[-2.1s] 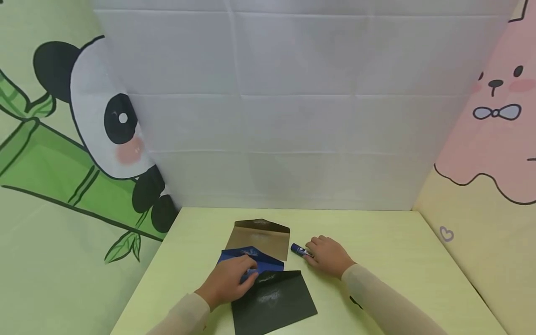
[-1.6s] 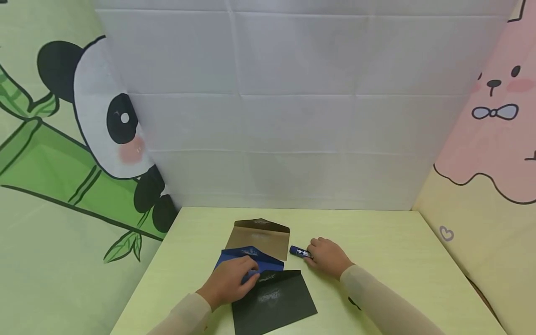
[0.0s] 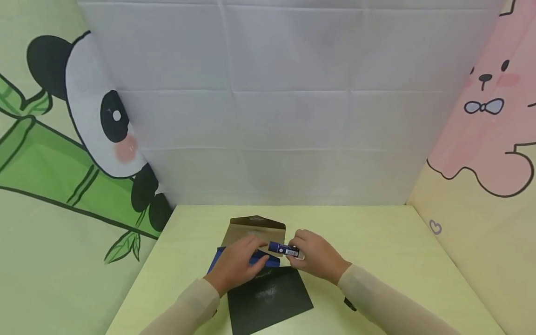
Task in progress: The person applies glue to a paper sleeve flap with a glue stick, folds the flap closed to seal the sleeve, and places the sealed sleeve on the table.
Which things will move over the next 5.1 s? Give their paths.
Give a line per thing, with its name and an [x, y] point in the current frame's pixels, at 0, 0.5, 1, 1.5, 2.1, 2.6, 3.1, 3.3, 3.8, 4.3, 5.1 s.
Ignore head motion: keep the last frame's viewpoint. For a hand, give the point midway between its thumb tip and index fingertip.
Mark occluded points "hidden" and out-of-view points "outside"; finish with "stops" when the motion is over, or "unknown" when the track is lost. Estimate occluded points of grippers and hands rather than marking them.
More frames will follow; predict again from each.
blue and white glue stick: [287, 250] [291, 253] [298, 246] [297, 245] [298, 242] [298, 242] [294, 244] [294, 244] [296, 244] [297, 242] [300, 241]
dark blue glue stick cap: [273, 247] [277, 252] [285, 244] [283, 243] [287, 241] [286, 241] [282, 243] [282, 243] [284, 243] stops
left hand: [261, 251] [271, 252] [280, 245] stops
right hand: [283, 252] [287, 255] [291, 248] [289, 247] [292, 244] [291, 243] [290, 245] [290, 244] [291, 243] [292, 242] [297, 242]

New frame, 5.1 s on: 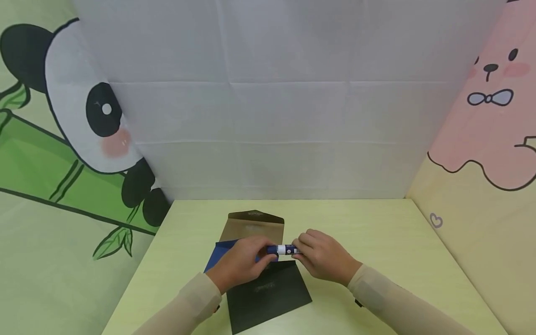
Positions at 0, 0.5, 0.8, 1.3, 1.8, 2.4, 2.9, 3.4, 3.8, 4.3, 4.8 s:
blue and white glue stick: [288, 249] [291, 247] [291, 253] [298, 251] [304, 246] [308, 239] [311, 226] [304, 226] [298, 226] [292, 230] [294, 229]
dark blue glue stick cap: [272, 249] [255, 241] [228, 232] [204, 239] stops
left hand: [268, 253] [251, 243] [223, 232] [196, 237] [196, 240] [197, 236] [205, 228] [264, 225] [286, 241] stops
right hand: [285, 250] [287, 250] [287, 254] [293, 254] [298, 249] [299, 243] [300, 231] [293, 230] [288, 229] [282, 233] [283, 232]

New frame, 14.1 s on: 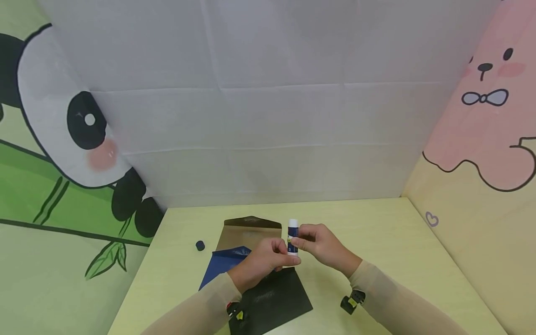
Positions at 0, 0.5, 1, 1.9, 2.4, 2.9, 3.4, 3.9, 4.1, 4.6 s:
blue and white glue stick: [292, 237] [292, 238] [293, 238] [291, 239] [292, 238] [290, 239] [292, 239] [293, 239] [293, 239] [284, 249]
left hand: [284, 259] [284, 258] [289, 253] [286, 258] [284, 259] [282, 260] [285, 256] [291, 255] [291, 255] [278, 268]
right hand: [285, 244] [284, 245] [284, 244] [283, 244] [284, 245] [282, 247] [284, 245] [284, 243] [285, 244] [275, 253]

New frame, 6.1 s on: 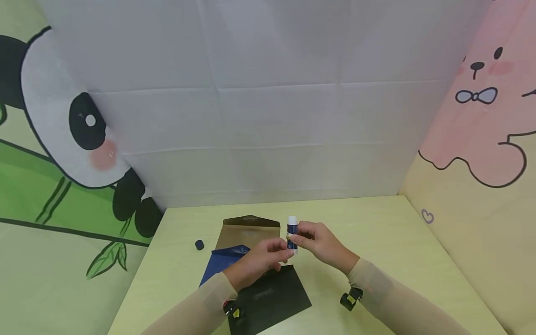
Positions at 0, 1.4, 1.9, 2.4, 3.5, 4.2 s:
blue and white glue stick: [292, 234] [294, 232] [287, 246] stops
left hand: [286, 251] [288, 251] [279, 267] stops
right hand: [284, 240] [285, 237] [279, 252] stops

